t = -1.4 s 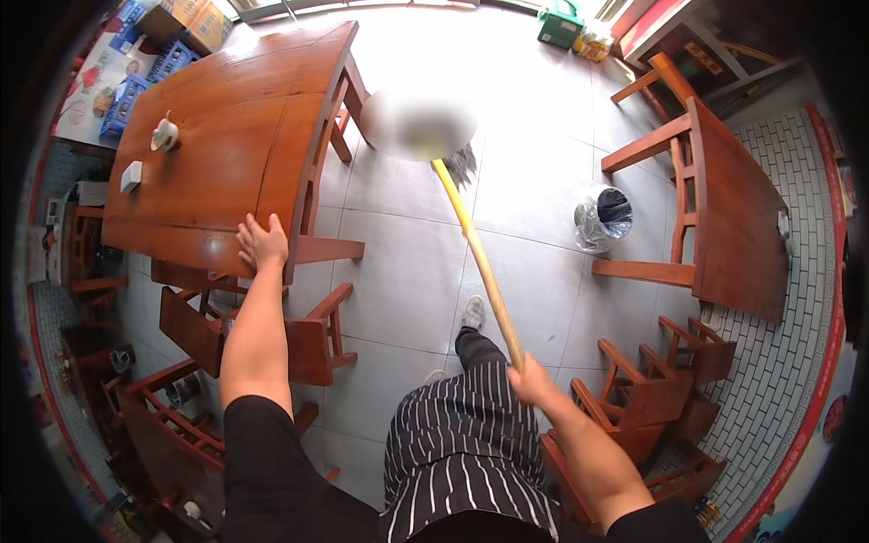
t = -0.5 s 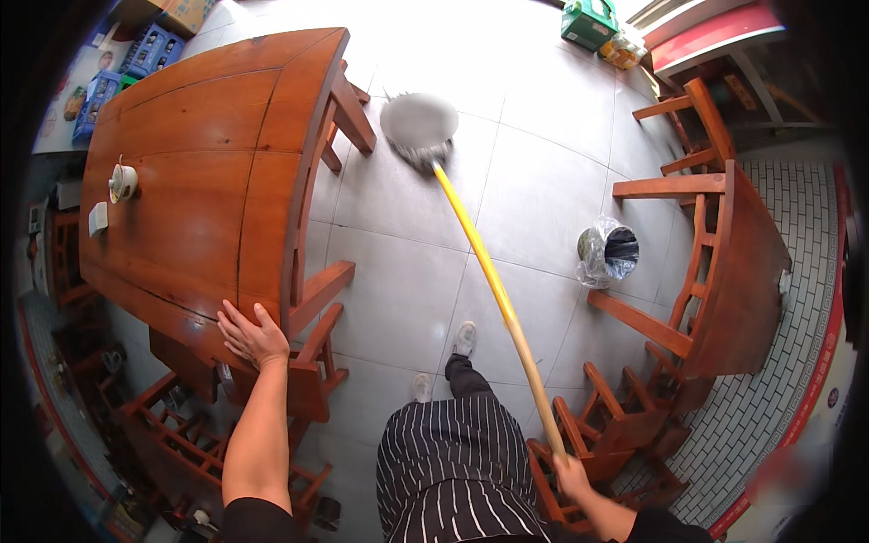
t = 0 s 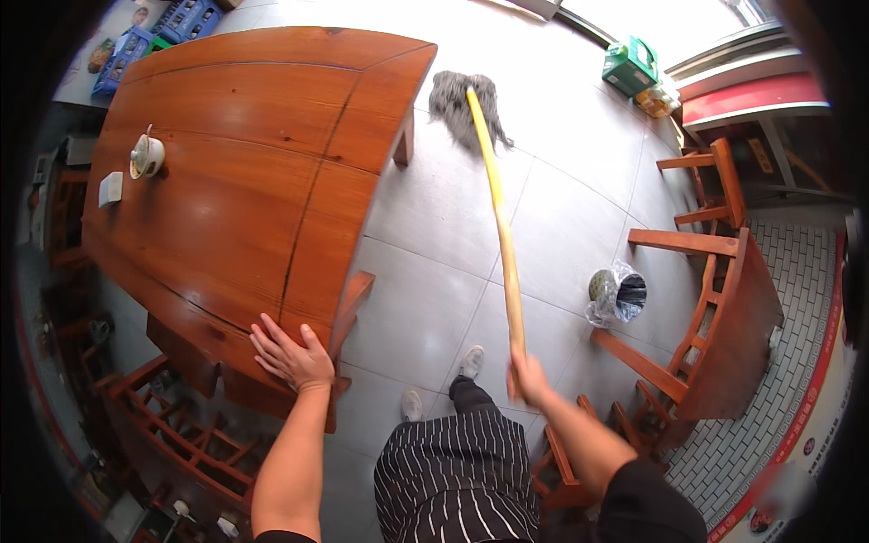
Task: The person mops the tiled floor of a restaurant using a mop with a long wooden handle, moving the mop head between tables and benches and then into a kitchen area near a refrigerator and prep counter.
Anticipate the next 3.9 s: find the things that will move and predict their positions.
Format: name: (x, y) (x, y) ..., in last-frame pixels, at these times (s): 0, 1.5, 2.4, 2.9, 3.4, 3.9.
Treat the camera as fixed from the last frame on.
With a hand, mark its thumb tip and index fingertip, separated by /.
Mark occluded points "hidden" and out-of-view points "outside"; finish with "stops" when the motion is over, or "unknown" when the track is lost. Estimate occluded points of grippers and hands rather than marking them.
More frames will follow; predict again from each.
string mop with yellow wooden handle: (497, 197) (473, 390) (552, 150) (482, 375) (488, 459) (476, 521)
left hand: (302, 325)/(264, 315) (298, 303)/(260, 298) (297, 315)/(257, 307) (311, 302)/(272, 284) (463, 447)/(459, 441) (442, 519)/(440, 512)
right hand: (517, 345)/(512, 373) outside (533, 243)/(531, 263) (434, 508)/(430, 506) outside outside

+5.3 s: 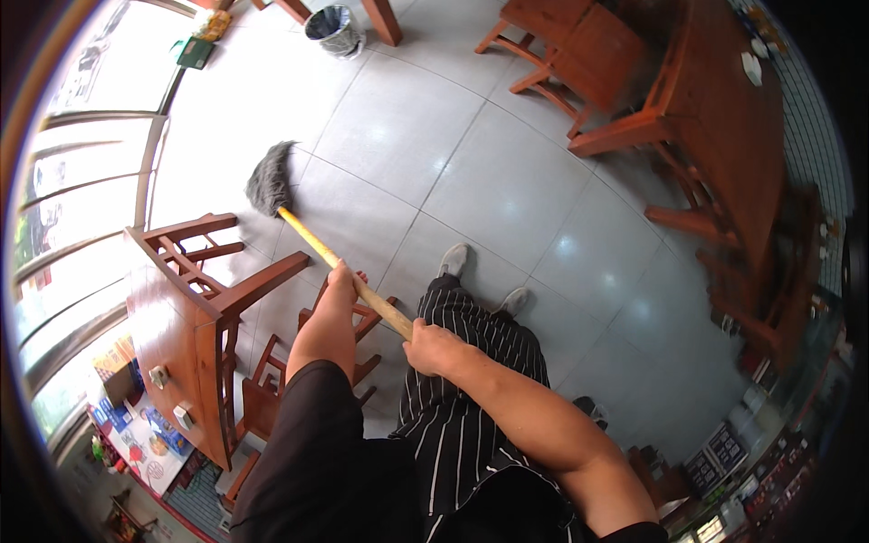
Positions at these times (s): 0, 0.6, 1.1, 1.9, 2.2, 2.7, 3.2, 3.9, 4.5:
string mop with yellow wooden handle: (320, 248) (531, 322) (642, 356) (673, 338) (680, 356) (686, 408) (706, 430) (730, 373) (695, 407)
left hand: (342, 257)/(350, 269) (539, 339)/(539, 344) (616, 398)/(610, 391) (632, 370)/(628, 362) (642, 372)/(636, 365) (653, 411)/(650, 409) (681, 446)/(677, 442) (712, 380)/(708, 378) (691, 415)/(683, 416)
right hand: (412, 343)/(427, 334) (614, 444)/(618, 439) (619, 491)/(611, 485) (651, 466)/(639, 465) (663, 465)/(655, 459) (667, 491)/(665, 488) (682, 500)/(685, 496) (726, 453)/(730, 438) (717, 463)/(719, 452)

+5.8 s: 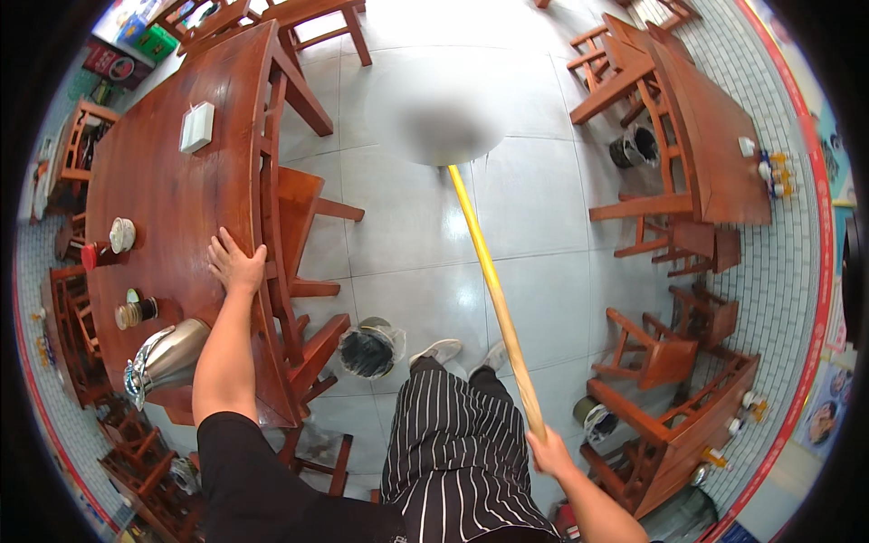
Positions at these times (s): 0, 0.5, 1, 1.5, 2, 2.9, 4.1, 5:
string mop with yellow wooden handle: (482, 254) (465, 182) (375, 42) (396, 182) (431, 313) (530, 490) (522, 441) outside
right hand: (529, 432)/(531, 436) (555, 354)/(555, 373) (402, 76)/(412, 89) (421, 314)/(432, 321) (473, 469)/(479, 468) outside (497, 542)/(493, 537) outside

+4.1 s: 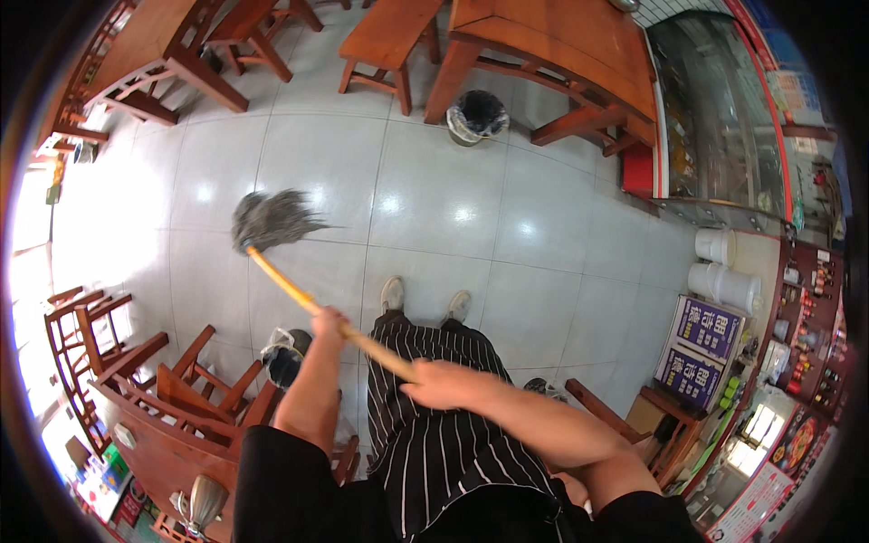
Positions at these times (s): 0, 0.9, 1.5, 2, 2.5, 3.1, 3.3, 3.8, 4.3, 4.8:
string mop with yellow wooden handle: (296, 293) (584, 303) (592, 218) (577, 204) (569, 180) (574, 218) (571, 170) (549, 206) (504, 223) (539, 108)
small waste bin with plastic liner: (477, 118) (477, 118) (477, 118) (477, 118) (476, 123) (465, 141) stops
left hand: (333, 307)/(336, 310) (587, 363)/(575, 356) (591, 271)/(584, 261) (587, 257)/(578, 248) (565, 215)/(559, 212) (609, 296)/(601, 298) (590, 225)/(585, 228) (561, 268)/(552, 265) (505, 309)/(496, 291) (504, 300)/(497, 286)
right hand: (414, 391)/(428, 382) (646, 441)/(641, 428) (630, 359)/(626, 346) (619, 358)/(620, 336) (613, 314)/(616, 290) (631, 367)/(622, 362) (630, 285)/(622, 285) (592, 331)/(584, 335) (557, 360)/(550, 364) (534, 154)/(524, 166)

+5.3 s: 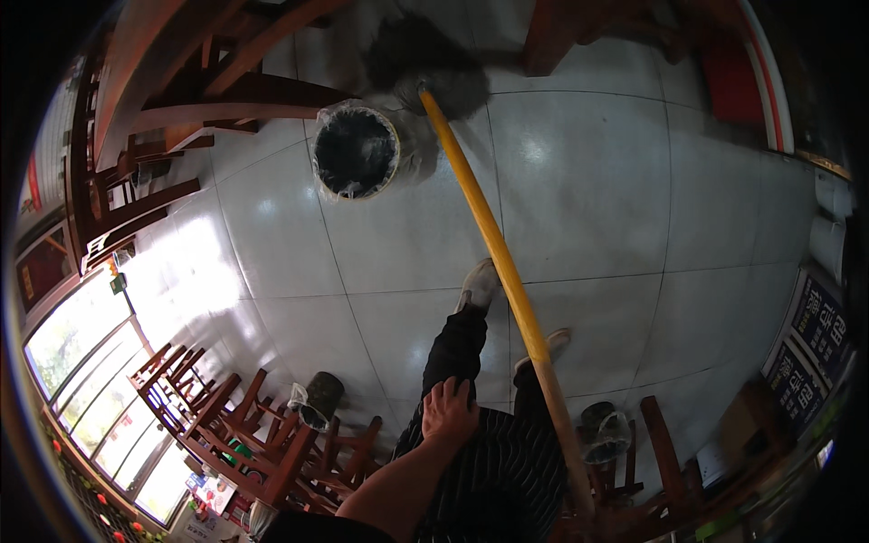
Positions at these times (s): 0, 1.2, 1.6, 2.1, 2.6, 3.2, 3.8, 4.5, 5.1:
string mop with yellow wooden handle: (505, 269) (517, 247) (468, 43) (535, 245) (592, 432) (505, 62) (715, 365) (760, 286) (712, 368)
left hand: (473, 403)/(465, 381) (472, 406)/(465, 387) (476, 406)/(468, 387) (502, 395)/(489, 377) (604, 462)/(596, 459) (562, 202)/(537, 194) (686, 388)/(668, 378) (725, 322)/(714, 296) (701, 463)/(690, 437)
right hand: (582, 504)/(584, 493) (530, 493)/(516, 507) (483, 115)/(478, 147) (564, 471)/(556, 492) outside (623, 416)/(602, 419) (720, 542)/outside (726, 485)/(707, 484) outside

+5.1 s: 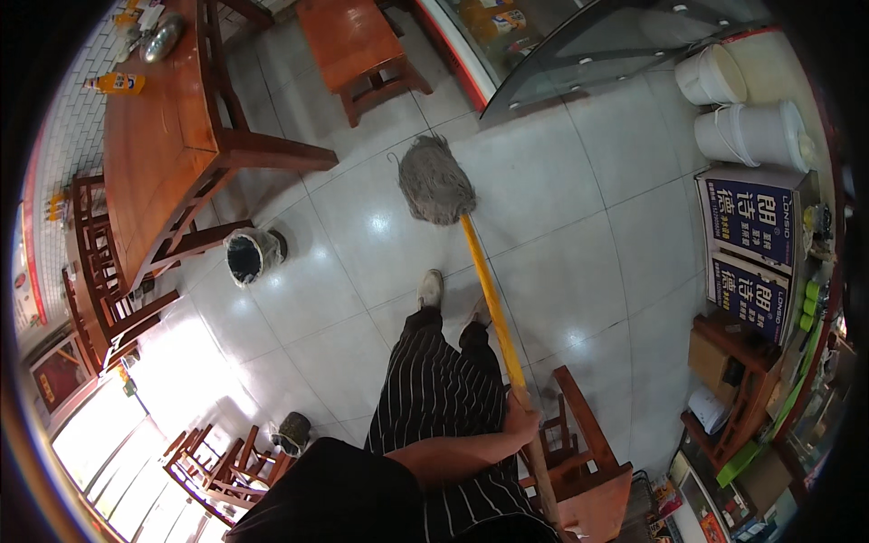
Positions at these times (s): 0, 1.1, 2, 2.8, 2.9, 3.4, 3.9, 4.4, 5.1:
string mop with yellow wooden handle: (498, 319) (500, 323) (396, 302) (387, 378) (342, 383) (271, 334) (373, 322) (534, 342) (371, 461)
small waste bin with plastic liner: (253, 255) (253, 255) (253, 255) (253, 255) (253, 255) (254, 256) (270, 224) stops
left hand: (537, 407)/(513, 385) (550, 395)/(539, 386) (444, 317)/(430, 313) (444, 359)/(439, 362) (388, 363)/(382, 366) (321, 313)/(306, 315) (446, 294)/(414, 310) (618, 289)/(594, 313) (467, 522)/(470, 533)
right hand: (549, 535)/(542, 535) (590, 505)/(592, 504) (517, 438)/(527, 448) (546, 447)/(570, 444) (459, 441)/(475, 445) (374, 388)/(374, 403) (575, 362)/(570, 370) (750, 333)/(734, 305) (457, 445)/(463, 435)

